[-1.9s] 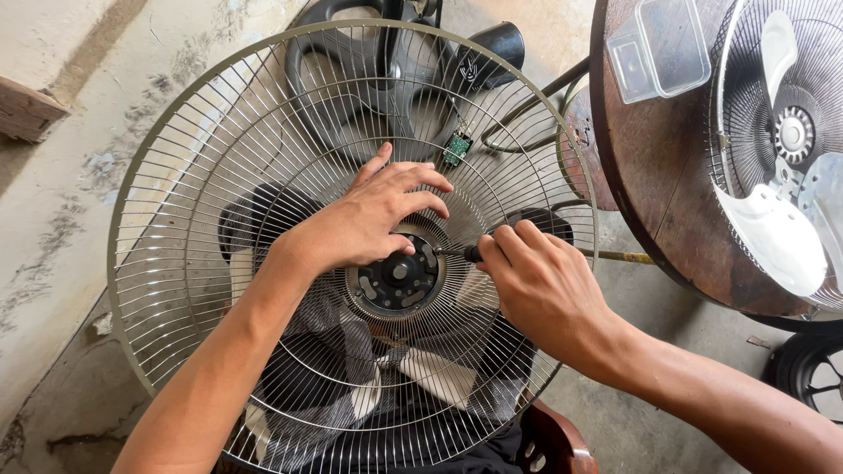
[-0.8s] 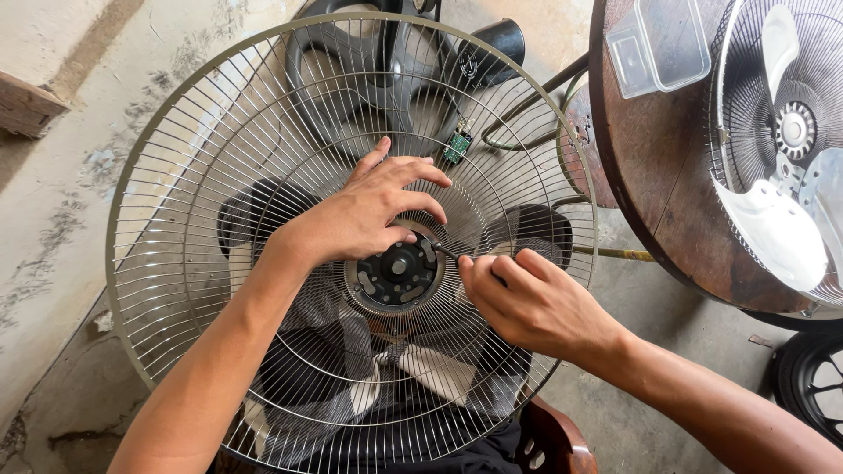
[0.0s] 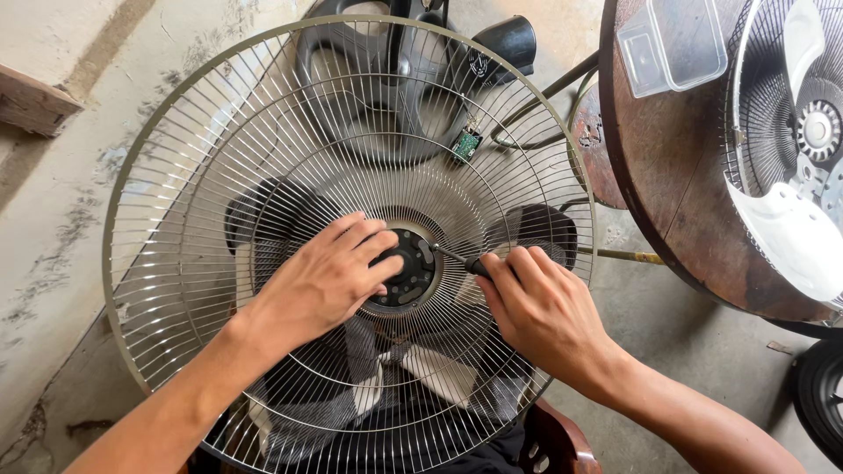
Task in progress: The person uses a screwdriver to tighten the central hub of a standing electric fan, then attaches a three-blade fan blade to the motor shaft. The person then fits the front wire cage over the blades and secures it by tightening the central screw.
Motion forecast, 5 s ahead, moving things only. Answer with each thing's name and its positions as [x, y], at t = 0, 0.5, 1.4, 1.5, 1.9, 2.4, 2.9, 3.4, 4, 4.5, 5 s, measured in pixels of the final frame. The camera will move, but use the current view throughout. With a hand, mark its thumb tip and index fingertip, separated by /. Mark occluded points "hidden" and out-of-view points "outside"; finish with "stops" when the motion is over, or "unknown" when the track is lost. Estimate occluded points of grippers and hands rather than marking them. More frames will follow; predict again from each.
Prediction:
left hand: [385, 289]/[401, 256] [400, 303]/[392, 275] [406, 299]/[396, 273] [405, 300]/[397, 270] [406, 303]/[396, 270] [406, 300]/[397, 270] [406, 297]/[395, 271] [407, 298]/[391, 275] [405, 297]/[391, 276] [404, 297]/[385, 283] [405, 297]/[385, 283]
right hand: [479, 285]/[487, 260] [499, 293]/[477, 257] [474, 283]/[499, 254] [473, 281]/[498, 263] [474, 282]/[483, 256] [491, 285]/[468, 258] [478, 282]/[501, 264] [479, 287]/[486, 258] [492, 295]/[468, 264] [478, 286]/[488, 260] [480, 290]/[479, 254]

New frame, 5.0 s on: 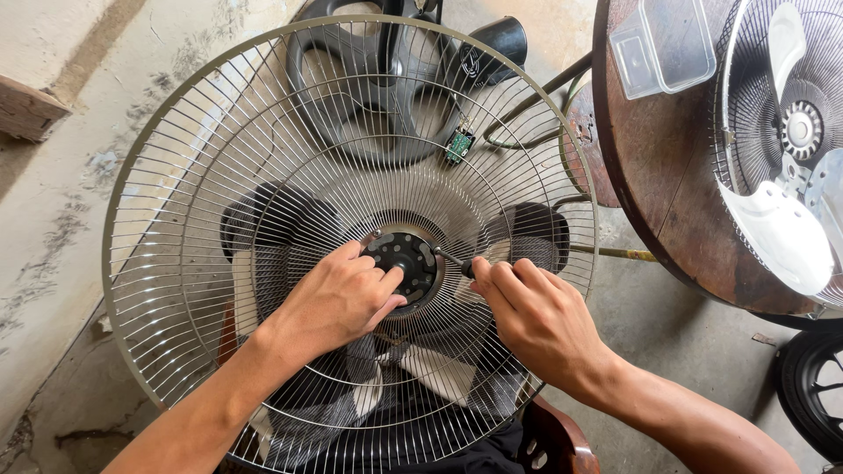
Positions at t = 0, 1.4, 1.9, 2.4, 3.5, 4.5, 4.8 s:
black-handled screwdriver: [468, 267] [479, 261] [459, 259] [465, 264] [463, 259] [451, 255] [465, 260]
right hand: [482, 292]/[480, 256] [469, 268]/[474, 249] [493, 285]/[462, 257] [487, 292]/[462, 269] [472, 276]/[471, 246] [470, 277]/[475, 241] [472, 277]/[492, 269]

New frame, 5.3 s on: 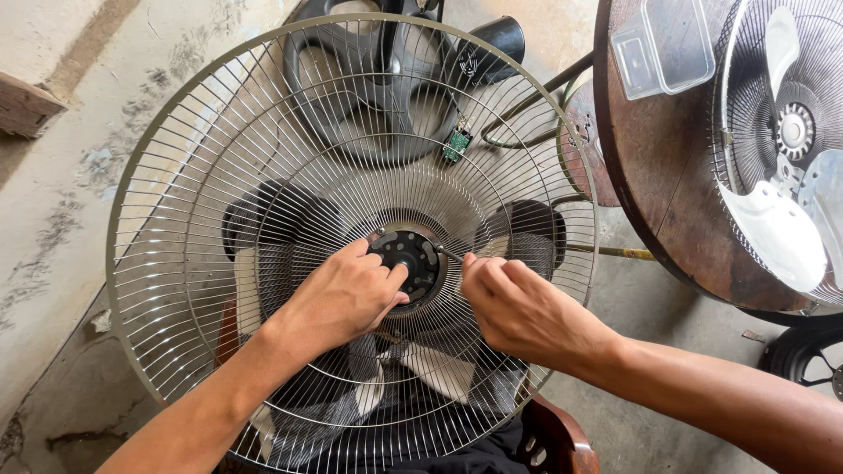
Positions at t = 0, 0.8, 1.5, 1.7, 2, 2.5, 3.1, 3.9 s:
black-handled screwdriver: [462, 258] [470, 258] [476, 264] [474, 261] [469, 259] [483, 254] [472, 263] [467, 259]
right hand: [502, 282]/[477, 256] [504, 276]/[496, 257] [479, 284]/[500, 265] [493, 283]/[495, 261] [504, 284]/[482, 257] [482, 262]/[509, 271] [496, 278]/[494, 258] [483, 280]/[494, 250]

